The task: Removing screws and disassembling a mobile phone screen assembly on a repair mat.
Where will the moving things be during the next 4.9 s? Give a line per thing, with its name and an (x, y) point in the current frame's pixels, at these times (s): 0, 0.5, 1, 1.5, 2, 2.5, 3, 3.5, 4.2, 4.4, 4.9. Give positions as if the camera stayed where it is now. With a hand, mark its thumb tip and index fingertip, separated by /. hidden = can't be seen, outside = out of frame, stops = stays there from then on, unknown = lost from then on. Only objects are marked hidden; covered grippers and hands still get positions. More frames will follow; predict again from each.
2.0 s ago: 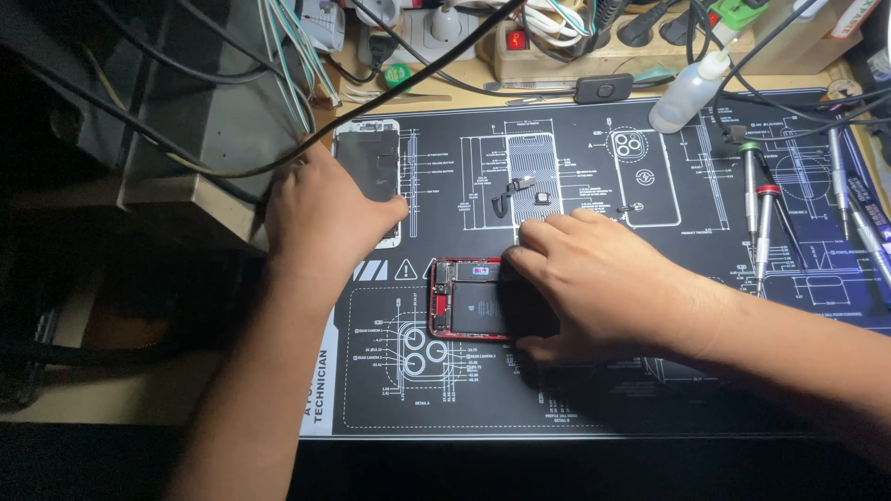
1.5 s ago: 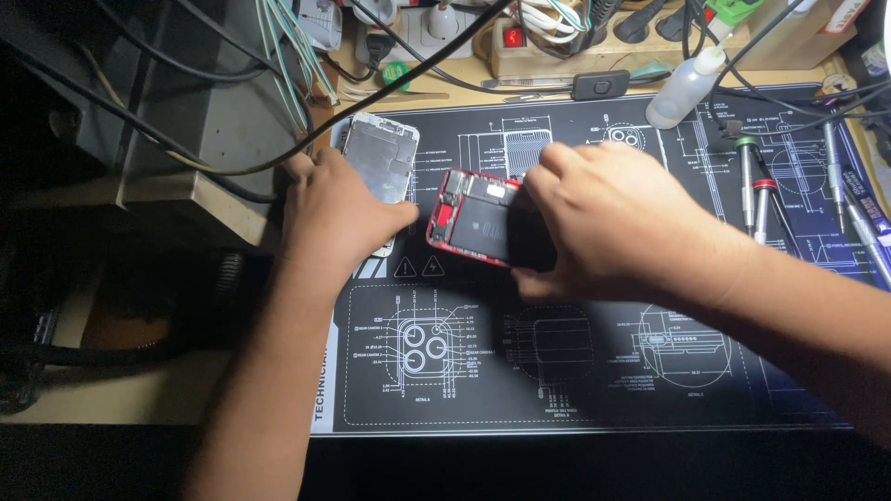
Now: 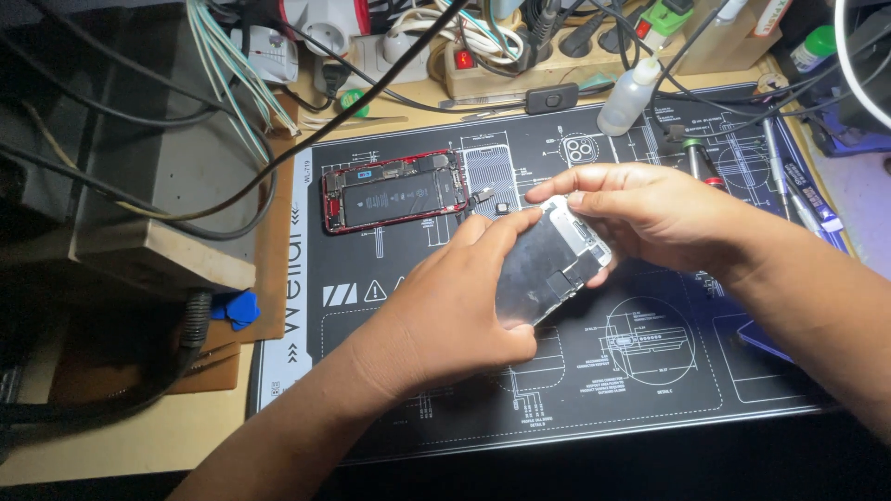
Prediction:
white phone screen assembly: (546, 271) (553, 289) (559, 297) (567, 273) (559, 353) (548, 369) (556, 362) (556, 362) (535, 344) (535, 345) (542, 349)
dark metal screen backplate: (537, 274) (547, 290) (492, 250) (491, 262) (557, 301) (573, 309) (572, 329) (579, 333) (544, 346) stops
left hand: (526, 336)/(539, 217) (538, 263)/(535, 258) (468, 207)/(474, 207) (462, 239)/(460, 211) (501, 309)/(520, 298) (508, 314)/(514, 296) (524, 347)/(528, 314) (479, 285)/(513, 284) (481, 295)/(534, 272) (481, 294)/(531, 273) (537, 341)/(513, 314)
right hand: (567, 204)/(528, 199) (580, 218)/(544, 217) (583, 232)/(563, 227) (610, 271)/(552, 253) (590, 293)/(541, 294) (599, 330)/(562, 314) (652, 286)/(579, 256) (605, 362)/(550, 289) (573, 373)/(533, 304) stops

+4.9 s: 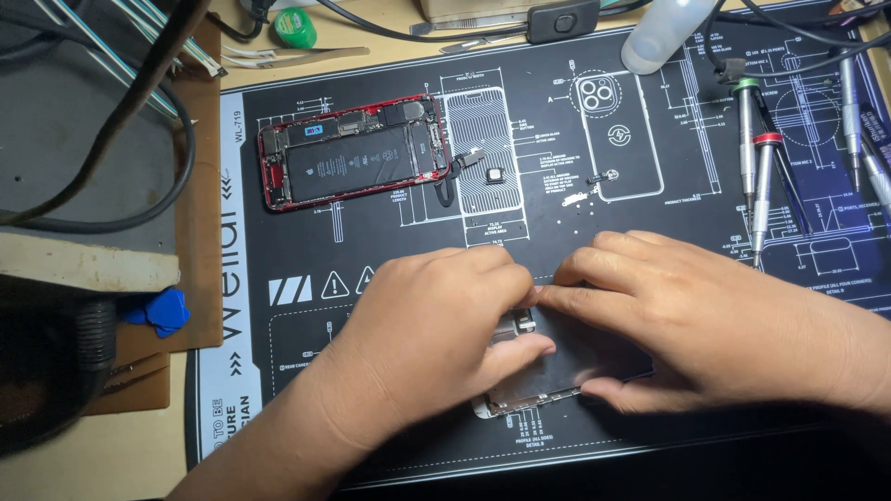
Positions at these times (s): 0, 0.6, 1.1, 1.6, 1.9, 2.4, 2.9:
left hand: (544, 348)/(513, 311) (517, 311)/(496, 309) (521, 313)/(496, 313) (517, 313)/(493, 313) (509, 315)/(502, 306) (492, 333)/(484, 323) (493, 331)/(482, 325)
right hand: (582, 389)/(531, 297) (576, 383)/(530, 293) (575, 387)/(526, 304) (582, 387)/(524, 307) (578, 392)/(526, 307) (583, 391)/(543, 300) (598, 397)/(567, 309)

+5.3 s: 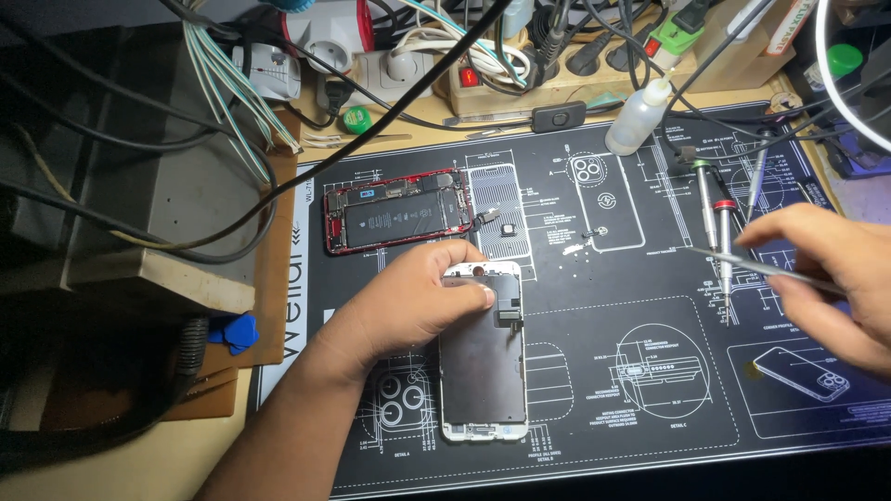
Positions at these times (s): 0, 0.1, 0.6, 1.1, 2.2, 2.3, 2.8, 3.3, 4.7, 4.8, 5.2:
silver screwdriver with blue cap: (766, 269) (727, 255) (665, 184) (660, 190) (654, 191) (655, 191) (653, 192) (654, 191) (652, 244) (656, 236) (676, 212)
right hand: (781, 285)/(744, 251) (715, 265)/(698, 261) (670, 172)/(659, 177) (641, 202)/(692, 137) (636, 199)/(691, 137) (636, 199)/(692, 133) (638, 199)/(691, 134) (637, 199)/(692, 134) (622, 247)/(642, 249) (627, 245)/(647, 243) (635, 222)/(673, 155)

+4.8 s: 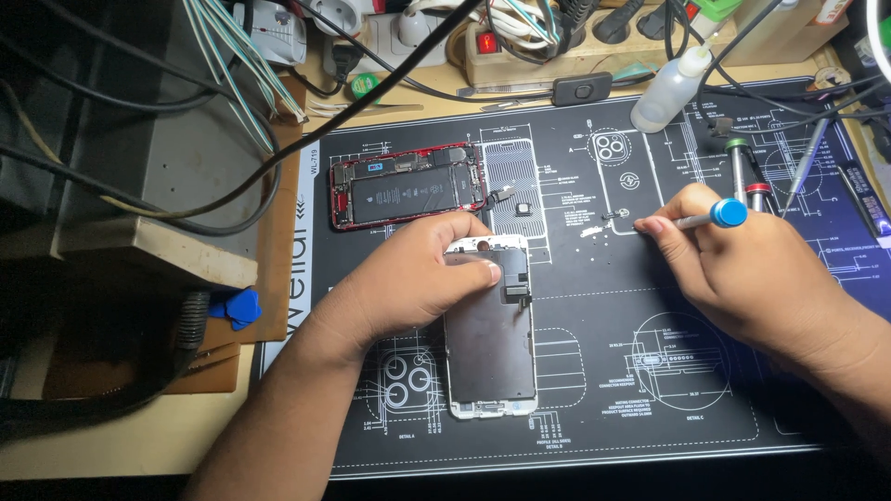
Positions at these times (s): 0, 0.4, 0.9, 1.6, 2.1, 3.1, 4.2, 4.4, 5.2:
white phone screen assembly: (490, 327) (486, 326) (486, 326) (486, 328) (486, 330) (488, 337) (529, 321) stops
dark metal screen backplate: (490, 330) (486, 329) (486, 329) (486, 331) (486, 332) (488, 341) (526, 327) stops
silver screwdriver with blue cap: (688, 221) (719, 196) (685, 190) (680, 191) (680, 189) (616, 222) (663, 236) stops
left hand: (491, 275)/(494, 264) (487, 273)/(486, 260) (488, 273)/(490, 260) (487, 274)/(490, 267) (488, 275)/(491, 270) (482, 283)/(501, 267) (536, 280)/(513, 258) stops
right hand: (652, 230)/(673, 229) (665, 206)/(712, 133) (651, 202)/(736, 142) (647, 202)/(726, 146) (646, 203)/(726, 144) (587, 234)/(659, 166) (624, 246)/(741, 177) (620, 248)/(737, 178) (608, 247)/(734, 187)

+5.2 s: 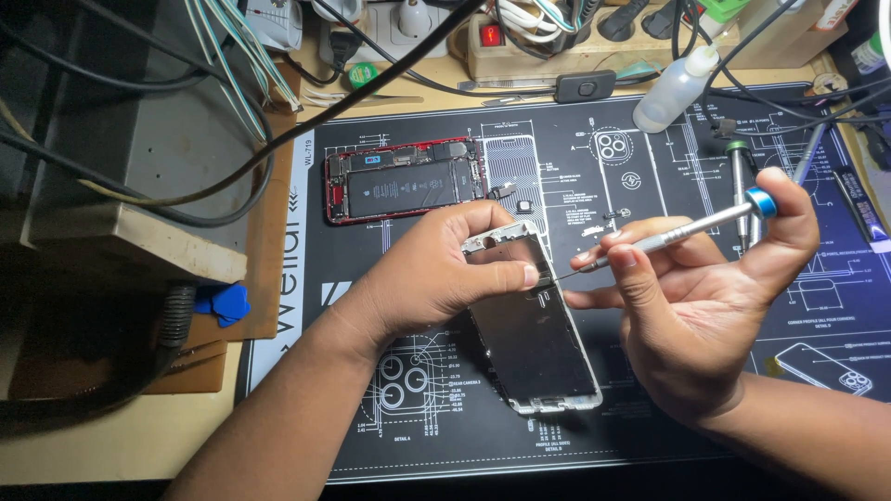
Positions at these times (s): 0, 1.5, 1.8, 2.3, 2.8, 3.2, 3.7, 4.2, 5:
white phone screen assembly: (530, 320) (548, 306) (549, 304) (548, 301) (542, 296) (529, 296) (523, 295) stops
dark metal screen backplate: (529, 326) (547, 311) (548, 310) (547, 307) (540, 301) (529, 301) (523, 301) stops
silver screwdriver with blue cap: (665, 238) (684, 220) (679, 215) (674, 212) (669, 213) (733, 190) (697, 201) stops
left hand: (538, 276)/(514, 259) (548, 266)/(529, 246) (546, 263)/(525, 245) (545, 260)/(523, 241) (538, 255)/(511, 241) (523, 255)/(507, 240) stops
right hand: (613, 246)/(746, 187) (654, 218)/(769, 165) (668, 223)/(776, 160) (677, 227)/(768, 154) (641, 224)/(760, 162) (706, 201)/(848, 125) (675, 213)/(752, 149) (670, 211)/(740, 151) (671, 210)/(748, 145)

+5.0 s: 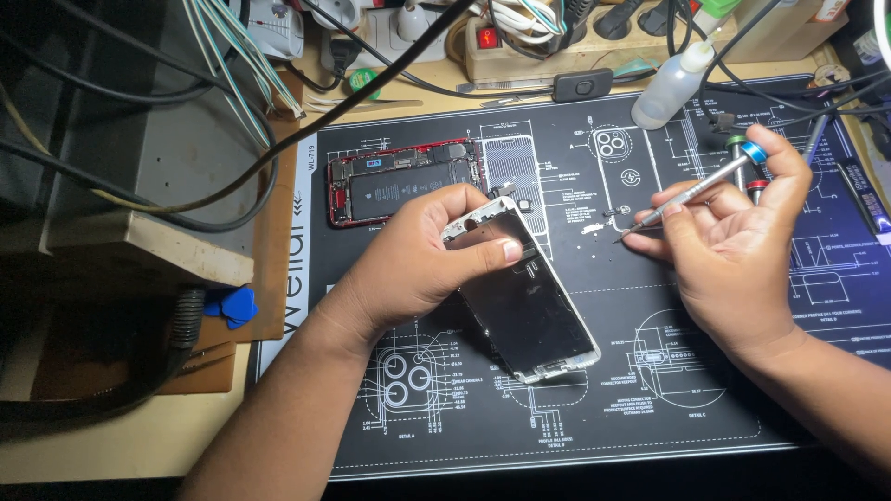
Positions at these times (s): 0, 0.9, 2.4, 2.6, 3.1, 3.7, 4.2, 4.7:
white phone screen assembly: (519, 291) (488, 320) (500, 347) stops
dark metal screen backplate: (519, 295) (485, 324) (498, 350) stops
silver screwdriver with blue cap: (689, 195) (702, 193) (614, 260) (613, 263) (611, 260) stops
left hand: (515, 251)/(500, 238) (445, 312)/(476, 260) (486, 335)/(454, 315) (487, 336)/(455, 316) (487, 335)/(455, 315) (494, 338)/(467, 307) stops
right hand: (668, 205)/(743, 138) (677, 208)/(767, 137) (604, 287)/(654, 177) (601, 290)/(651, 178) (601, 286)/(644, 177) (592, 278)/(633, 176) (602, 273)/(634, 177) (592, 272)/(634, 179)

